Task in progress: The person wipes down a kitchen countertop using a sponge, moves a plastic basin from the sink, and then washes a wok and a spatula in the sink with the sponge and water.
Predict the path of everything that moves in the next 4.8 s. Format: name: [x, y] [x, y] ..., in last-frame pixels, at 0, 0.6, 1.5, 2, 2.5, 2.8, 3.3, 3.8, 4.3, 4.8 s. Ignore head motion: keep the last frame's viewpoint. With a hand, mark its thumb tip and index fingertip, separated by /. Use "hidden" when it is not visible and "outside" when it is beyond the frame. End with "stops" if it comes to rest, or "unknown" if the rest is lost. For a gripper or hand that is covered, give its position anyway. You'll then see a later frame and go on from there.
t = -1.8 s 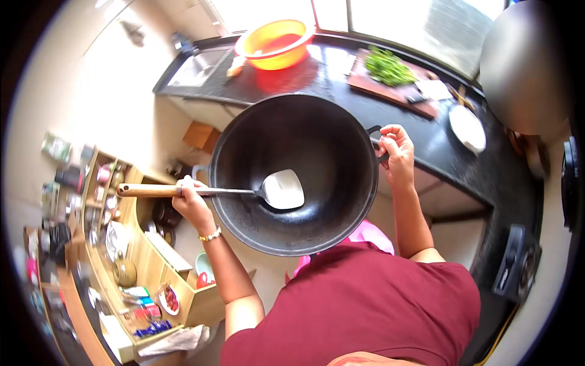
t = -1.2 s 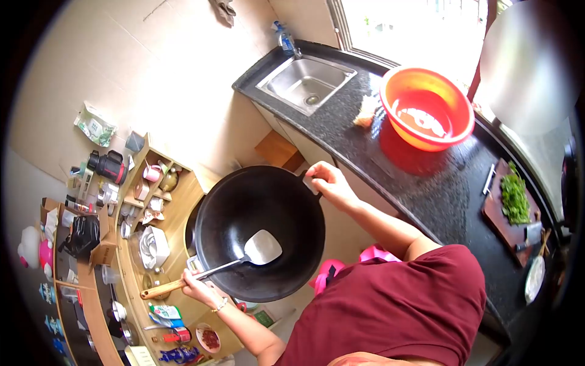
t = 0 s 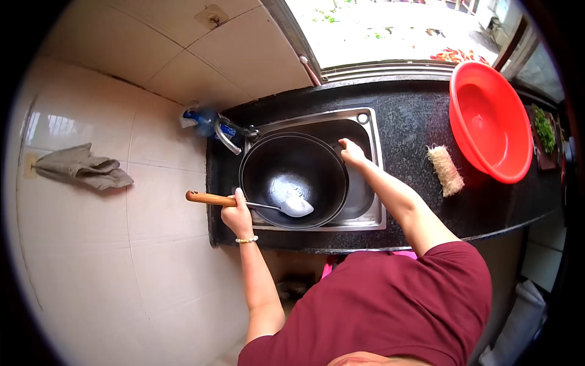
metal spatula with wooden handle: [253, 204] [256, 191] [273, 196] [273, 196] [273, 196] [273, 196] [273, 196] [273, 196] [273, 196] [281, 206]
beige loofah sponge: [445, 170] [445, 170] [358, 151] [217, 121] [212, 119] [212, 119] [289, 155] [287, 177] [310, 158] [301, 174]
left hand: [238, 189]/[241, 199] [244, 176]/[245, 182] [250, 205]/[248, 200] [184, 153]/[183, 145] [181, 108]/[187, 106] [183, 108]/[188, 105] [244, 141]/[242, 131] [252, 139]/[253, 133] [242, 193]/[240, 202] [263, 219]/[272, 217]
right hand: [345, 151]/[341, 140] [340, 161]/[344, 150] [362, 148]/[369, 132] [211, 116]/[212, 110] [207, 117]/[203, 110] [207, 115]/[203, 110] [286, 151]/[284, 143] [286, 174]/[287, 163] [311, 169]/[309, 158] [305, 187]/[302, 177]

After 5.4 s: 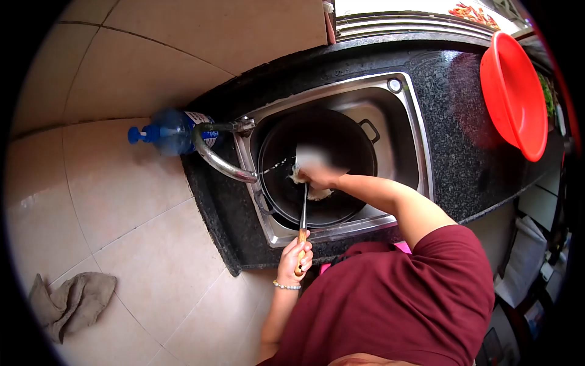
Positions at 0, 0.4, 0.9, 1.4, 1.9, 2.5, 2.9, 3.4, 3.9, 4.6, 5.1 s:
metal spatula with wooden handle: [304, 209] [309, 209] [306, 209] [306, 216] [304, 223] [312, 225] [310, 227] [316, 211] [286, 233] [237, 226] [225, 205]
beige loofah sponge: [309, 183] [308, 182] [306, 181] [318, 144] [324, 158] [306, 172] [323, 159] [308, 219] [327, 138] [288, 183] [311, 184]
left hand: [302, 243]/[308, 233] [306, 242]/[312, 233] [304, 241]/[311, 232] [301, 250]/[312, 243] [309, 276]/[301, 260] [313, 273]/[304, 260] [309, 274]/[301, 262] [317, 265]/[308, 252] [304, 282]/[296, 278] [265, 253]/[273, 254] [251, 243]/[244, 244]
right hand: [311, 182]/[302, 175] [315, 168]/[309, 161] [310, 181]/[302, 176] [322, 163]/[317, 154] [327, 155]/[318, 151] [315, 174]/[305, 171] [326, 161]/[318, 158] [319, 228]/[307, 227] [335, 152]/[328, 139] [294, 185]/[288, 174] [319, 188]/[311, 176]

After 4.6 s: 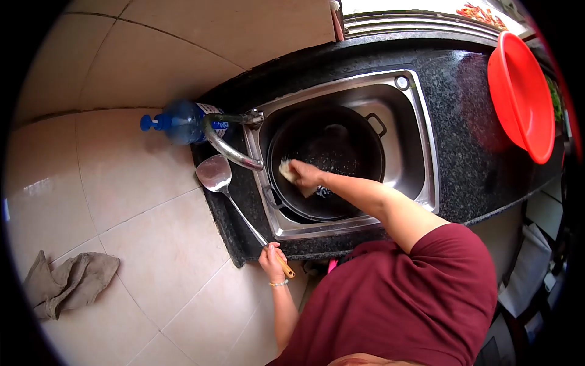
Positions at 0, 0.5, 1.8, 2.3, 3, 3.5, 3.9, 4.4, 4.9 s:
metal spatula with wooden handle: [243, 217] [232, 196] [239, 203] stops
beige loofah sponge: [295, 177] [319, 179] [334, 122] [319, 130] [292, 142] [299, 184] [302, 189] [321, 201] [285, 165]
left hand: [270, 245]/[277, 246] [256, 234]/[249, 235] [295, 202]/[303, 210] stops
right hand: [301, 179]/[296, 168] [327, 183]/[319, 171] [336, 141]/[334, 123] [323, 133]/[323, 122] [303, 149]/[302, 137] [318, 192]/[308, 180] [320, 198]/[309, 185] [334, 203]/[323, 190] [299, 175]/[294, 161]

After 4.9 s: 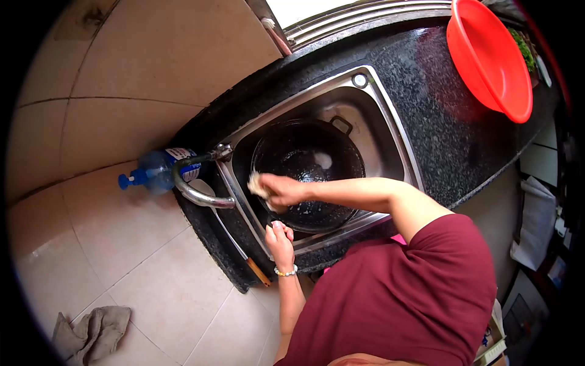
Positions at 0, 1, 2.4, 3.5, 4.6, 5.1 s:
black two-handled wok: [307, 176] [308, 188] [303, 176] stops
metal spatula with wooden handle: [228, 233] [228, 233] [221, 222] [283, 230] [288, 218] [293, 217]
beige loofah sponge: [261, 190] [300, 189] [317, 176] stops
left hand: [275, 221]/[284, 229] [290, 227]/[297, 228] [231, 236]/[224, 233] [278, 209]/[285, 208] [285, 190]/[289, 192] [291, 198]/[292, 197]
right hand: [277, 197]/[269, 184] [315, 195]/[301, 188] [255, 190]/[258, 197] [257, 188]/[257, 188] [261, 194]/[259, 182] [268, 178]/[269, 185]

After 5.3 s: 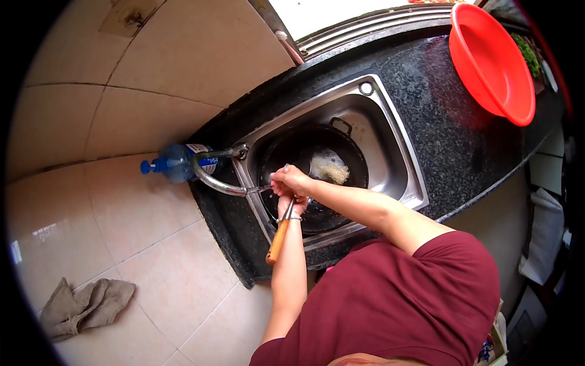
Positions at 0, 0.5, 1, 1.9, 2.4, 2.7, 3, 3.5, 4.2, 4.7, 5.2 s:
metal spatula with wooden handle: [292, 205] [294, 191] [300, 225] [291, 204] [281, 191] [272, 181] [291, 209] [293, 224] [265, 266] [268, 241] [268, 232]
beige loofah sponge: [332, 171] [332, 171] [332, 171] [332, 171] [332, 171] [332, 171] [332, 171] [332, 171] [322, 176] [320, 172] [279, 203]
left hand: [286, 182]/[290, 184] [285, 176]/[293, 171] [291, 181]/[296, 180] [289, 177]/[293, 175] [294, 180]/[295, 180] [283, 179]/[288, 178] [291, 194]/[292, 187] [296, 234]/[292, 218] [279, 262]/[284, 270] [270, 231]/[277, 227] [271, 221]/[273, 217]
right hand: [270, 176]/[272, 186] [278, 180]/[286, 195] [278, 186]/[286, 185] [276, 200]/[282, 206] [260, 190]/[267, 197] [248, 196]/[252, 196] [266, 197]/[264, 188] [287, 177]/[275, 167] [299, 164]/[297, 157] [323, 166]/[318, 160] [277, 200]/[278, 199]

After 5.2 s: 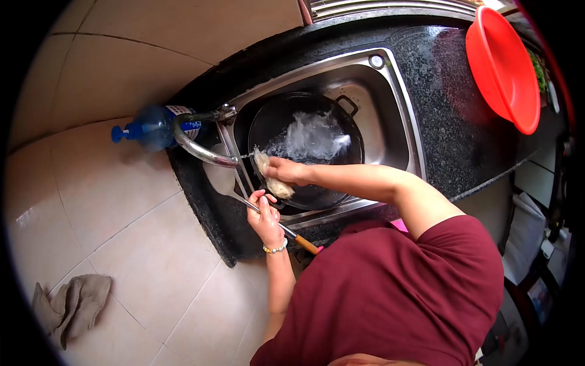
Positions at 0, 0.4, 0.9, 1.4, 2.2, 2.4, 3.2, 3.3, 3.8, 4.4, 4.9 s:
black two-handled wok: [306, 152] [313, 146] [315, 149] [321, 145] [332, 158] [328, 159] [327, 152] stops
metal spatula with wooden handle: [258, 210] [266, 204] [263, 203] [265, 192] [260, 197] [255, 208] [259, 204] [262, 203] [285, 194] [264, 155] [281, 175]
beige loofah sponge: [271, 177] [325, 115] [337, 143] [323, 166] [305, 146] [316, 128] [323, 127] stops
left hand: [261, 197]/[263, 192] [270, 190]/[271, 185] [270, 190]/[272, 187] [277, 183]/[281, 180] [282, 188]/[287, 180] [277, 197]/[282, 189] [260, 208]/[262, 204] [261, 206]/[261, 201] [283, 178]/[284, 171] [272, 130]/[271, 128] [277, 143]/[276, 141]
right hand: [267, 171]/[267, 170] [324, 122]/[323, 108] [334, 146]/[332, 139] [328, 169]/[325, 157] [319, 161]/[306, 150] [324, 145]/[314, 137] [243, 138]/[233, 133] [250, 140]/[244, 136] [266, 143]/[265, 152] [244, 157]/[249, 165] [257, 149]/[260, 154]

